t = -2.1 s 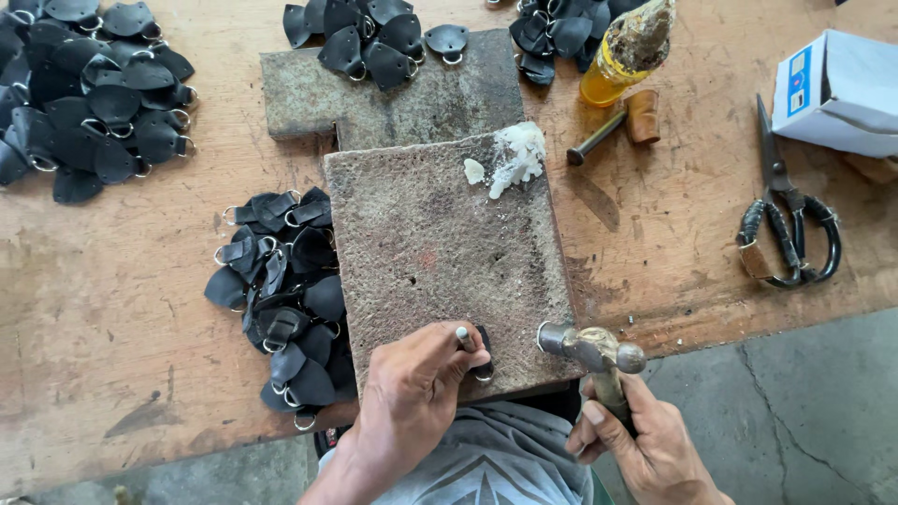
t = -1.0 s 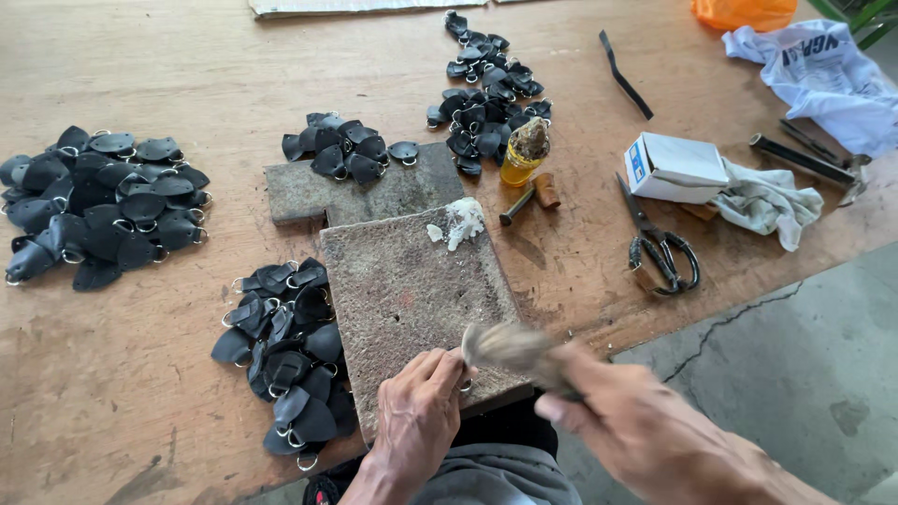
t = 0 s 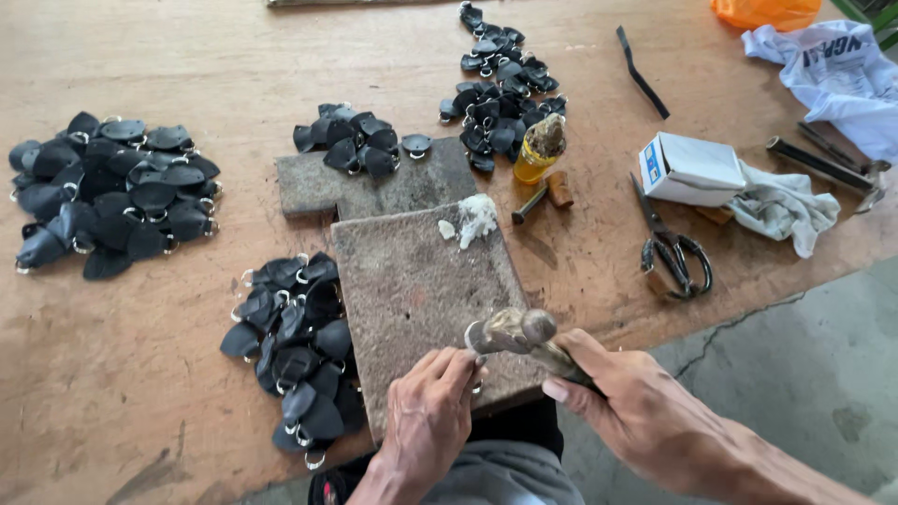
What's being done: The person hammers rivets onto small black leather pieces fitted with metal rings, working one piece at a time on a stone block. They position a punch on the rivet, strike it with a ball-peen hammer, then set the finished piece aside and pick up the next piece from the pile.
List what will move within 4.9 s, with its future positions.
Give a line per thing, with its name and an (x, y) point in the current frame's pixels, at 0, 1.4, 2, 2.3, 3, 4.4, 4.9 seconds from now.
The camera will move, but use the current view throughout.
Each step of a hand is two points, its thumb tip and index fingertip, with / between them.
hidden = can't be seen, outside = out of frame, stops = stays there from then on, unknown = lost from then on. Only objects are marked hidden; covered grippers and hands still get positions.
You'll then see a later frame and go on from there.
ball-peen hammer: (547, 353) (540, 292) (547, 305) hidden hidden (548, 288) (554, 288)
thin metal punch: (477, 363) (405, 237) (401, 110) (378, 123) (319, 155) (425, 265) (439, 264)
black leather piece with metal ring: (476, 377) (476, 377) (402, 160) hidden hidden hidden hidden
left hand: (476, 380)/(473, 371) (427, 255)/(405, 236) (406, 140)/(398, 111) (423, 109)/(423, 117) (328, 182)/(306, 177) (443, 305)/(423, 268) (461, 277)/(453, 272)
right hand: (561, 382)/(558, 353) (536, 306)/(530, 302) (522, 311)/(525, 306) unknown

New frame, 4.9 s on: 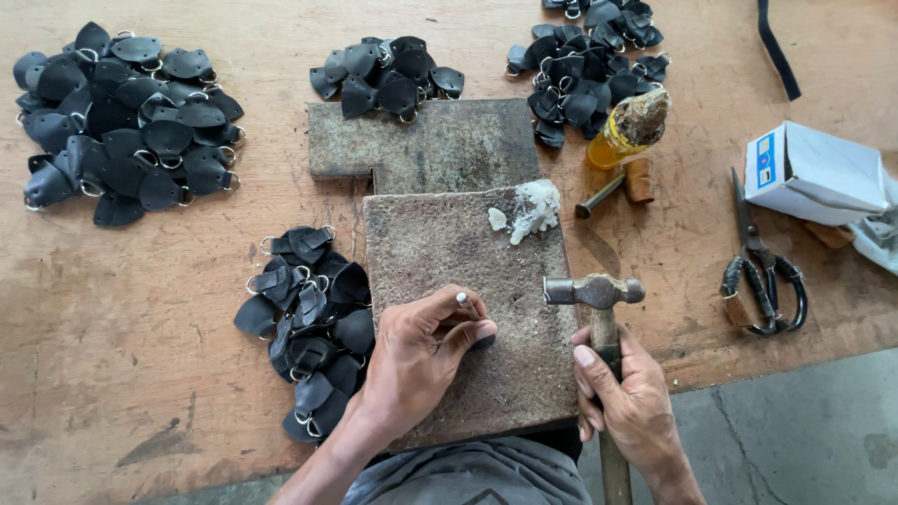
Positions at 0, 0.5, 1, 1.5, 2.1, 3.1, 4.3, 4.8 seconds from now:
ball-peen hammer: (605, 337) (606, 334) (604, 361) outside (598, 375) outside (654, 366) (656, 369)
thin metal punch: (464, 304) (479, 311) (491, 321) (519, 329) (468, 296) (497, 314) (438, 315) (447, 328)
left hand: (491, 326)/(482, 318) (501, 329)/(490, 322) (507, 333)/(487, 334) (514, 338)/(507, 325) (503, 327)/(480, 322) (505, 335)/(491, 331) (459, 341)/(452, 334) (457, 349)/(448, 343)
right hand: (581, 354)/(573, 345) (587, 352)/(575, 344) (595, 380)/(578, 362) outside (587, 407)/(577, 379) (892, 495)/(816, 442) (640, 392)/(625, 368) (644, 399)/(628, 377)

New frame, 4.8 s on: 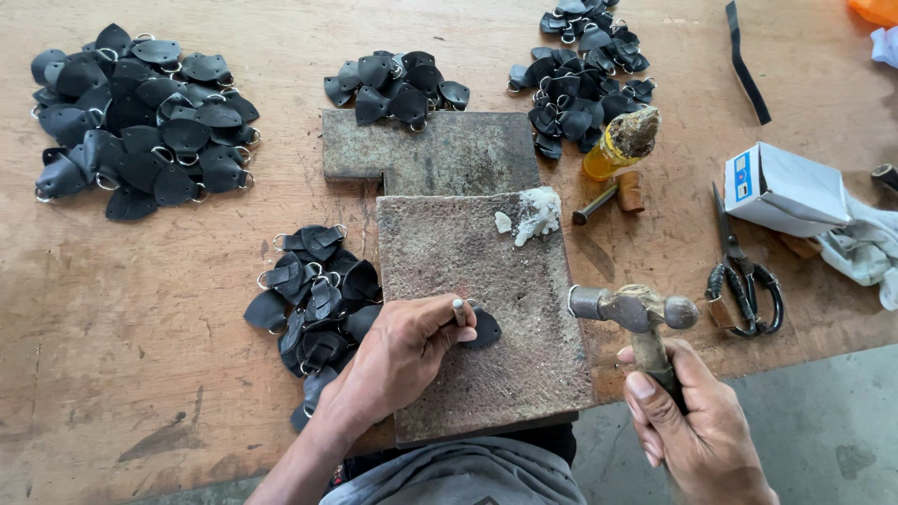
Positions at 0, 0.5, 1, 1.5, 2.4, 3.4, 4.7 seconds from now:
ball-peen hammer: (651, 353) (633, 352) (614, 350) (605, 339) (614, 348) (614, 336) (616, 337)
thin metal punch: (460, 311) (489, 336) (459, 303) (466, 294) (511, 333) (512, 343) (511, 342)
black leather piece with metal ring: (481, 330) (481, 330) (481, 330) (484, 321) (508, 372) (510, 376) (505, 379)
left hand: (470, 331)/(462, 325) (472, 344)/(475, 340) (479, 324)/(454, 326) (488, 326)/(461, 312) (519, 403)/(505, 347) (525, 399)/(509, 355) (524, 410)/(517, 350)

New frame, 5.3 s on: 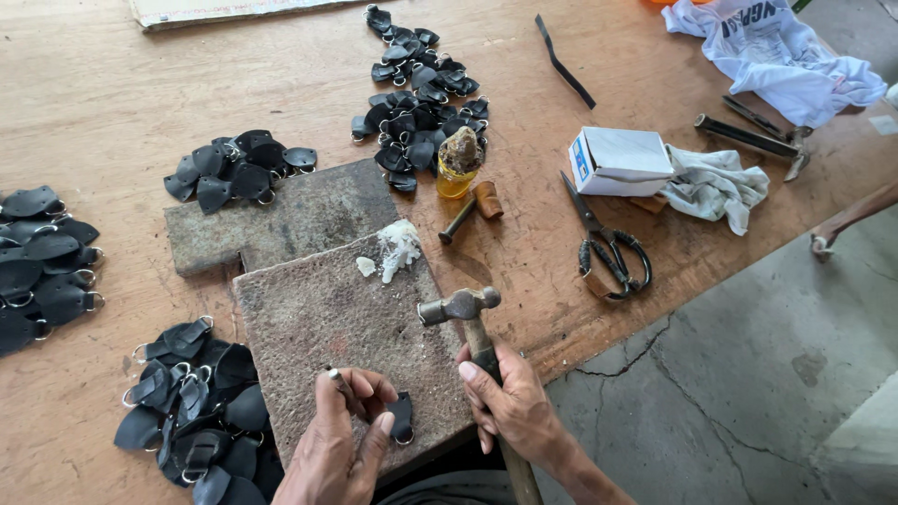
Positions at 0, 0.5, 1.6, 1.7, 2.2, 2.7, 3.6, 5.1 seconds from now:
thin metal punch: (344, 389) (367, 401) (355, 400) (357, 401) (351, 400) (376, 413) stops
left hand: (390, 418)/(365, 396) (397, 423)/(388, 414) (383, 423)/(370, 420) (383, 424)/(372, 419) (382, 421)/(367, 417) (393, 431)/(376, 431) (397, 436)/(376, 431) (397, 437)/(378, 430)

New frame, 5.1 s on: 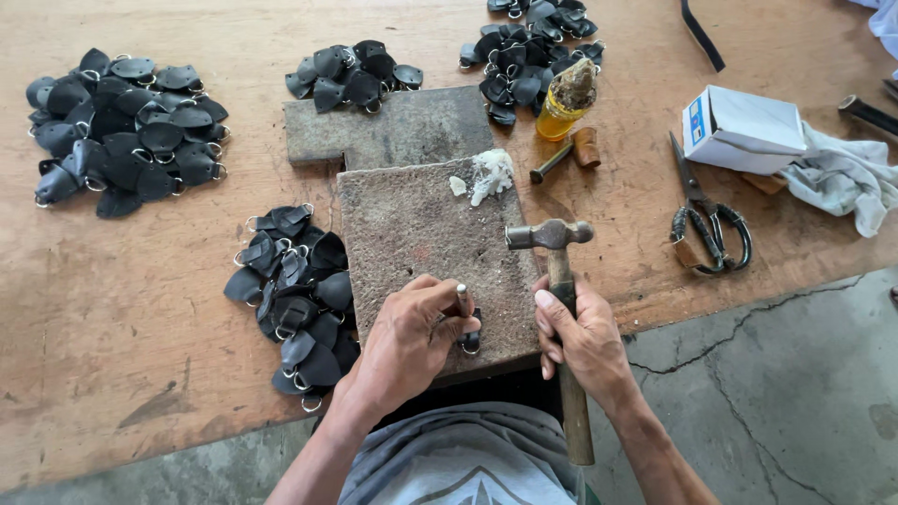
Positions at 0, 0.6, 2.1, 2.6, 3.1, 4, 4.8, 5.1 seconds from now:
ball-peen hammer: (561, 281) (560, 281) (895, 243) (709, 240) (599, 294) (567, 278) (546, 272) (560, 268)
thin metal punch: (463, 302) (463, 303) (485, 308) (485, 310) (486, 314) (478, 319) (475, 283) (431, 218)
black leather piece with metal ring: (470, 330) (470, 330) (470, 330) (470, 330) (470, 330) (470, 330) (470, 330) (470, 261)
left hand: (479, 325)/(463, 314) (475, 322)/(459, 314) (476, 323)/(471, 320) (476, 325)/(471, 321) (477, 329)/(475, 323) (475, 327)/(478, 312) (486, 284)/(478, 270) (434, 222)/(450, 225)
right hand: (541, 295)/(535, 292) (542, 296)/(535, 293) (803, 347)/(752, 308) (682, 316)/(685, 318) (616, 347)/(617, 332) (559, 304)/(552, 296) (538, 289)/(531, 289) (552, 292)/(542, 290)

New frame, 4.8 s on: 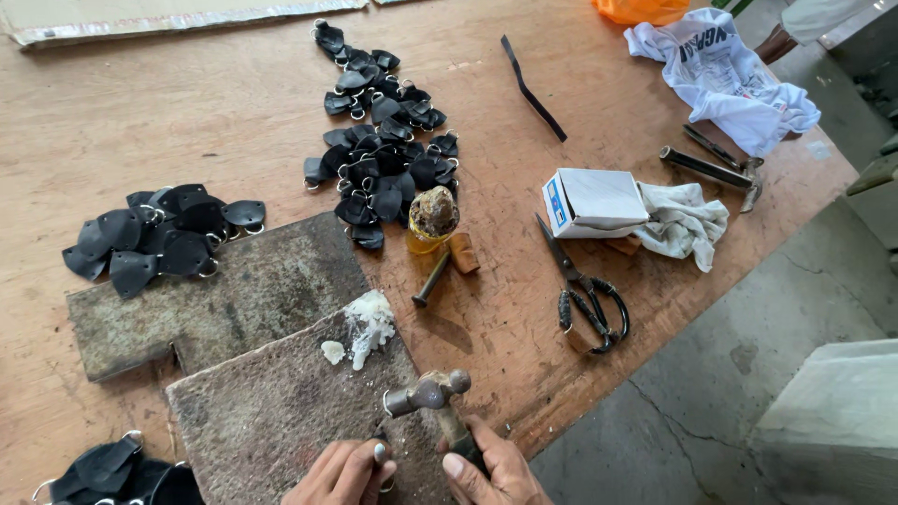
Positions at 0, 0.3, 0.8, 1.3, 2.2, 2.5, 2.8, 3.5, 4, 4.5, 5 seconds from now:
ball-peen hammer: (452, 425) (465, 427) (469, 429) (471, 429) (473, 425) (473, 425) (474, 425) (478, 426) (478, 422) (480, 416) (487, 392)
thin metal punch: (379, 457) (305, 442) (309, 460) (313, 479) (288, 490) outside outside outside (285, 491) (353, 473) hidden
black leather piece with metal ring: (384, 476) (368, 452) (344, 450) (350, 479) (334, 492) (346, 495) (347, 496) (344, 504) (344, 504) (360, 489) (283, 371)
left hand: (392, 453)/(379, 441) (311, 447)/(331, 441) (287, 462)/(312, 452) (344, 485)/(328, 489) outside/(298, 494) outside/(319, 504) outside outside (319, 502)/(314, 493) outside/(341, 484) (290, 399)/(261, 378)
right hand: (448, 457)/(440, 445) (463, 464)/(452, 454) (466, 459)/(452, 455) (468, 464)/(453, 452) (469, 458)/(456, 448) (470, 458)/(456, 449) (469, 460)/(455, 450) (470, 463)/(458, 450) (471, 459)/(458, 447) (473, 458)/(462, 440) (476, 439)/(475, 412)

